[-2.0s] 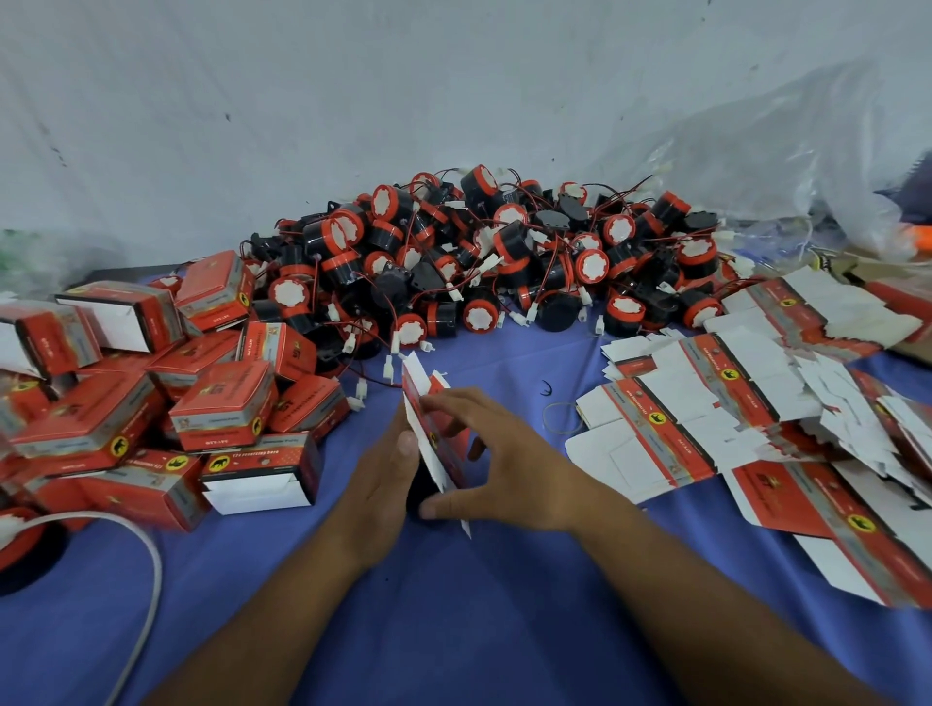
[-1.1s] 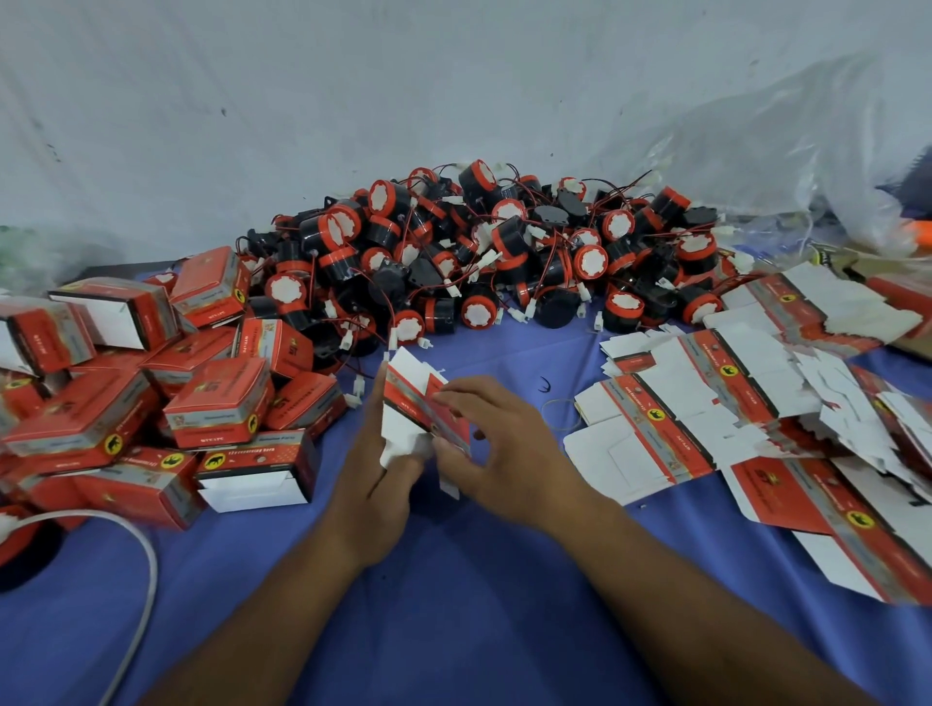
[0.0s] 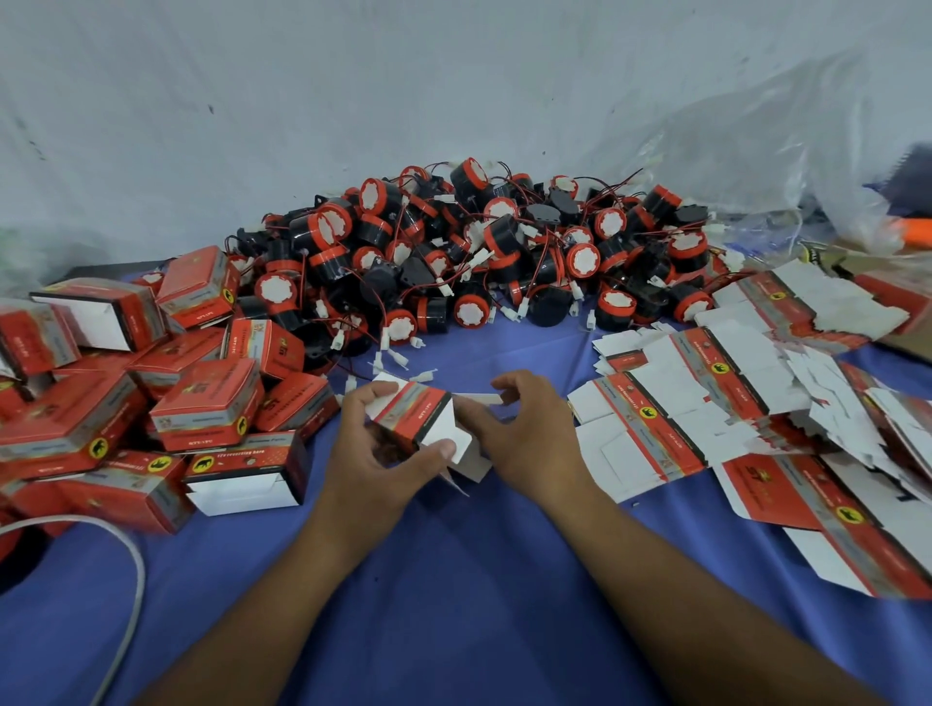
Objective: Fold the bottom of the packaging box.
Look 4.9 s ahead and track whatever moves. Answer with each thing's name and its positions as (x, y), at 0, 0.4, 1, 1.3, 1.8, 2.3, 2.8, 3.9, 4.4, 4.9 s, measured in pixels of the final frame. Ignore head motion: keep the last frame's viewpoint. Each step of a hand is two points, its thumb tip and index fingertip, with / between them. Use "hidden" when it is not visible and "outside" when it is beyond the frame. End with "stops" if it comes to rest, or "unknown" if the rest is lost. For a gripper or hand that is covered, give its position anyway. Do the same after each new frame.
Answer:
red and white packaging box: (425, 422) (414, 406) (431, 417) (450, 418) (437, 408) (416, 412) (448, 416) (409, 428) (433, 432) (432, 431)
left hand: (451, 445)/(410, 390) (391, 428)/(387, 381) (426, 434)/(417, 382) (455, 445)/(405, 371) (421, 415)/(424, 408) (415, 422)/(408, 391) (470, 458)/(421, 360) (437, 441)/(397, 369) (454, 463)/(416, 381) (456, 462)/(414, 378)
right hand: (456, 398)/(488, 379) (468, 398)/(469, 356) (445, 410)/(451, 357) (460, 416)/(461, 349) (456, 392)/(456, 356) (438, 398)/(443, 363) (450, 411)/(433, 363) (429, 403)/(407, 370) (430, 429)/(424, 381) (429, 422)/(431, 365)

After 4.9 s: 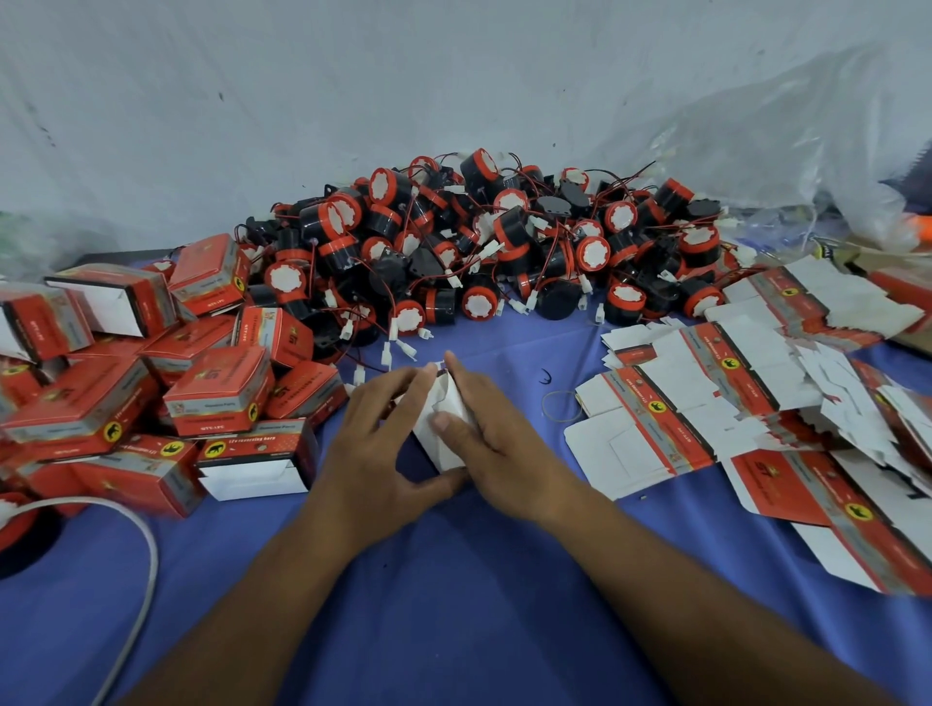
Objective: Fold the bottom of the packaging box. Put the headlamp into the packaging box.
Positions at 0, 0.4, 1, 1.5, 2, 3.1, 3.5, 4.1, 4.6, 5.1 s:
red and white packaging box: (441, 421) (440, 420) (440, 427) (439, 415) (438, 406) (464, 432) (464, 441) (466, 437) (469, 438) (486, 411)
black and red headlamp with wire: (479, 300) (479, 300) (479, 300) (479, 300) (479, 300) (615, 298) (485, 376) (494, 408) (478, 427) (449, 440)
left hand: (465, 452)/(424, 368) (456, 440)/(414, 375) (446, 451)/(421, 389) (433, 442)/(395, 406) (425, 432)/(417, 425) (457, 460)/(437, 414) (461, 470)/(441, 409) (435, 437)/(449, 430) (432, 434)/(455, 424) (442, 452)/(462, 442)
right hand: (439, 412)/(441, 355) (442, 414)/(441, 353) (460, 454)/(460, 386) (457, 435)/(471, 393) (483, 344)/(500, 372) (590, 292)/(593, 268) (467, 395)/(487, 341) (471, 423)/(483, 386) (482, 414)/(493, 441) (405, 445)/(391, 396)

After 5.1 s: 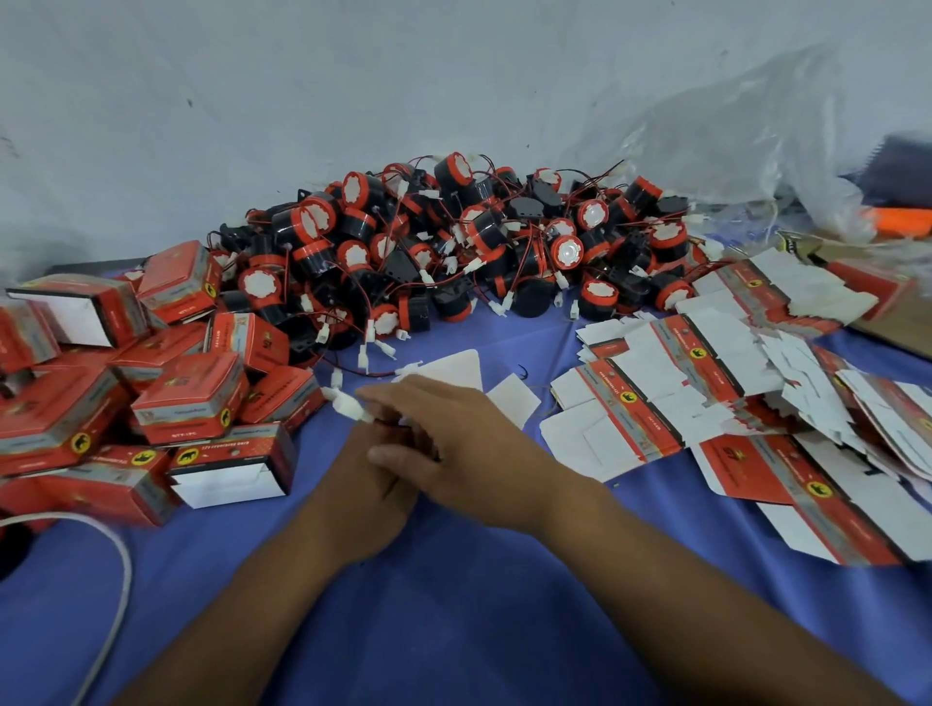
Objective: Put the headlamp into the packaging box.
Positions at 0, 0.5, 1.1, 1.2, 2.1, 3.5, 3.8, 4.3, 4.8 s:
red and white packaging box: (459, 408) (443, 442) (440, 440) (440, 440) (444, 433) (453, 424) (454, 423) (435, 429) (431, 435)
black and red headlamp with wire: (422, 437) (446, 442) (444, 440) (444, 440) hidden (461, 418) (461, 418) (439, 420) hidden
left hand: (416, 449)/(437, 439) (416, 445)/(432, 447) (418, 429)/(431, 427) (421, 428)/(434, 426) (426, 436)/(432, 460) (427, 443)/(434, 418) (433, 436)/(434, 430) (416, 433)/(386, 365) (408, 435)/(421, 411)
right hand: (379, 443)/(364, 396) (453, 403)/(445, 410) (444, 383)/(436, 428) (440, 387)/(441, 426) (410, 417)/(410, 409) (481, 380)/(489, 410) (509, 377)/(496, 378) (457, 406)/(447, 370) (439, 427)/(434, 399)

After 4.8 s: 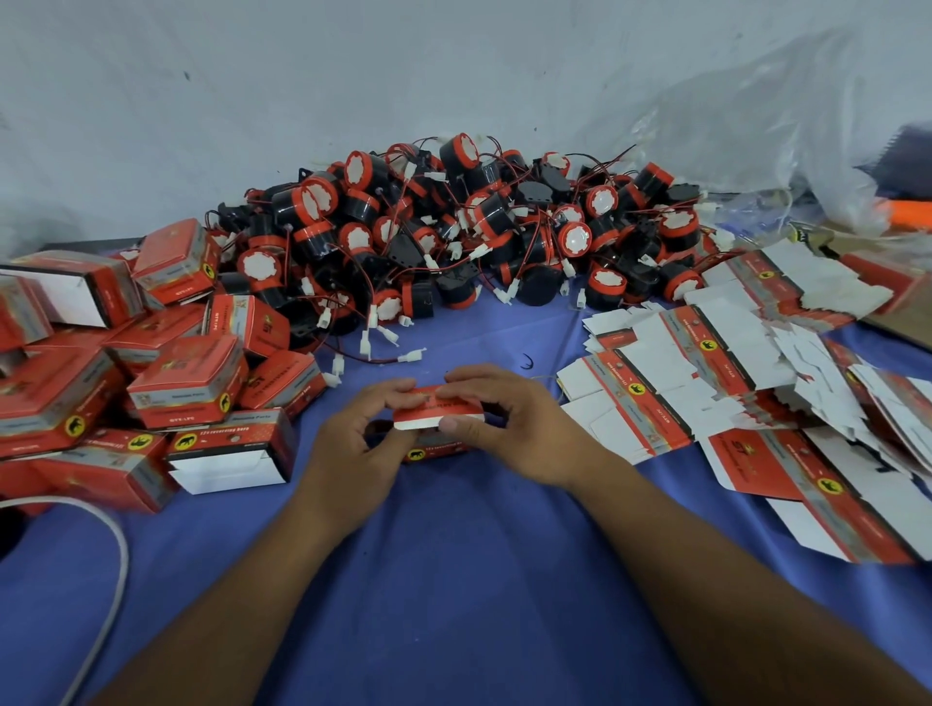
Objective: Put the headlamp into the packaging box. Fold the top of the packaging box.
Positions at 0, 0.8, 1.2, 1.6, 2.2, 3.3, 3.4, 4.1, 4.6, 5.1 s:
red and white packaging box: (435, 424) (438, 427) (442, 430) (440, 430) (439, 424) (428, 422) (430, 409) (98, 344) (80, 343) (80, 343)
red and white packaging box: (633, 403) (633, 403) (633, 403) (633, 403) (633, 403) (633, 403) (633, 403) (635, 403) (617, 410) (418, 342)
left hand: (411, 424)/(425, 399) (405, 413)/(423, 391) (416, 423)/(425, 390) (424, 428)/(427, 403) (429, 456)/(438, 414) (434, 451)/(418, 391) (427, 444)/(410, 377) (155, 357)/(105, 332) (458, 428)/(450, 401) (436, 399)/(365, 344)
right hand: (444, 416)/(438, 388) (453, 404)/(441, 386) (459, 404)/(442, 384) (440, 421)/(431, 393) (453, 406)/(434, 387) (432, 441)/(432, 396) (435, 432)/(439, 378) (615, 387)/(654, 347) (608, 391)/(640, 354) (485, 340)/(471, 335)

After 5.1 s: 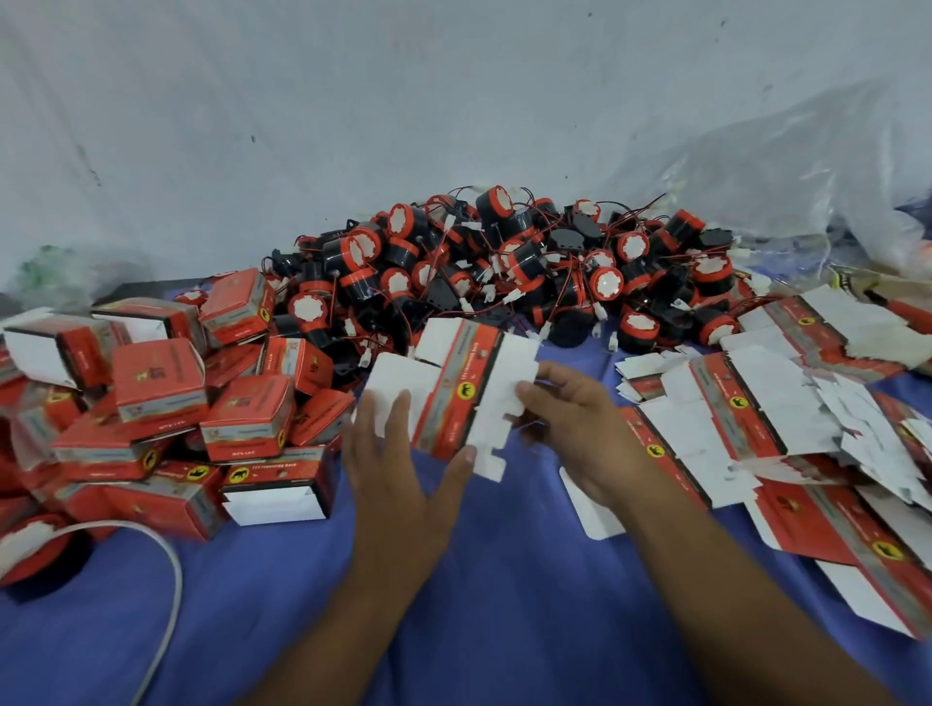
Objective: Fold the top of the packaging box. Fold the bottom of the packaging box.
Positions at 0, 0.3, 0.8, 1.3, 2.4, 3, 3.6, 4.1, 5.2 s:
red and white packaging box: (457, 389) (468, 434) (456, 459) (453, 457) (490, 478) (417, 444) (456, 458) (430, 455) (461, 442)
left hand: (473, 443)/(405, 387) (505, 471)/(434, 382) (498, 500)/(443, 415) (485, 523)/(456, 431) (469, 503)/(469, 476) (381, 447)/(412, 412) (441, 475)/(462, 453) (411, 444)/(403, 406) (422, 421)/(438, 392)
right hand: (520, 386)/(506, 380) (473, 457)/(448, 421) (460, 509)/(430, 411) (446, 513)/(437, 397) (495, 392)/(488, 367) (458, 482)/(449, 398) (458, 454)/(447, 416) (431, 471)/(420, 421) (464, 431)/(465, 405)

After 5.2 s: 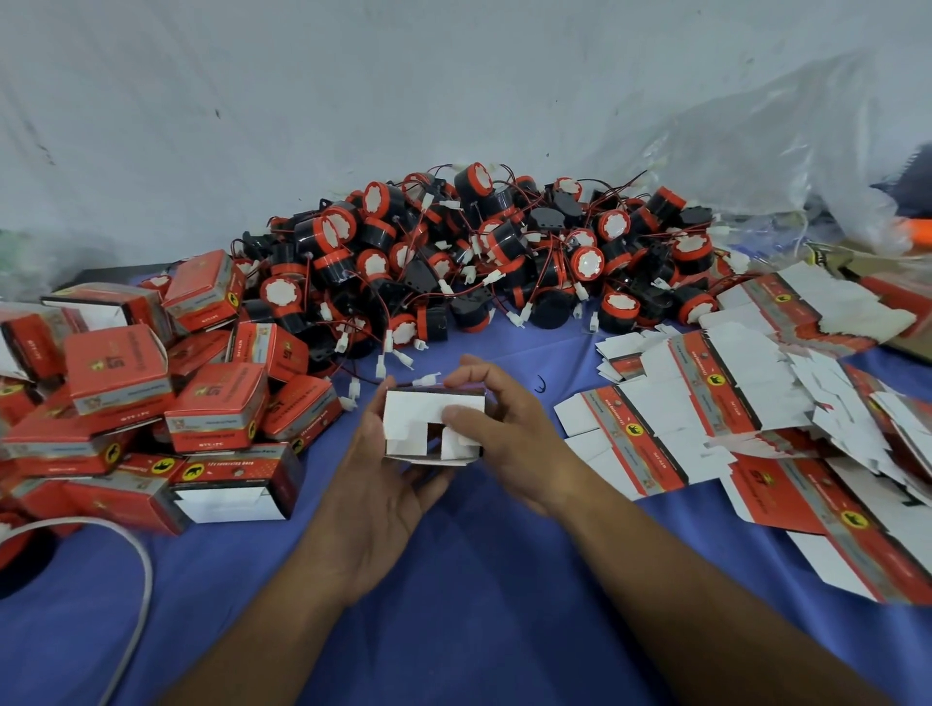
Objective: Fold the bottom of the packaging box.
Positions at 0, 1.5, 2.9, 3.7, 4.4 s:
red and white packaging box: (434, 425) (427, 426) (411, 425) (410, 429) (424, 424)
left hand: (394, 405)/(414, 376) (443, 461)/(394, 369) (435, 453)/(374, 378) (435, 459)/(383, 382) (412, 460)/(396, 392)
right hand: (441, 415)/(441, 389) (454, 437)/(407, 363) (420, 413)/(415, 345) (415, 419)/(419, 341) (447, 459)/(423, 410)

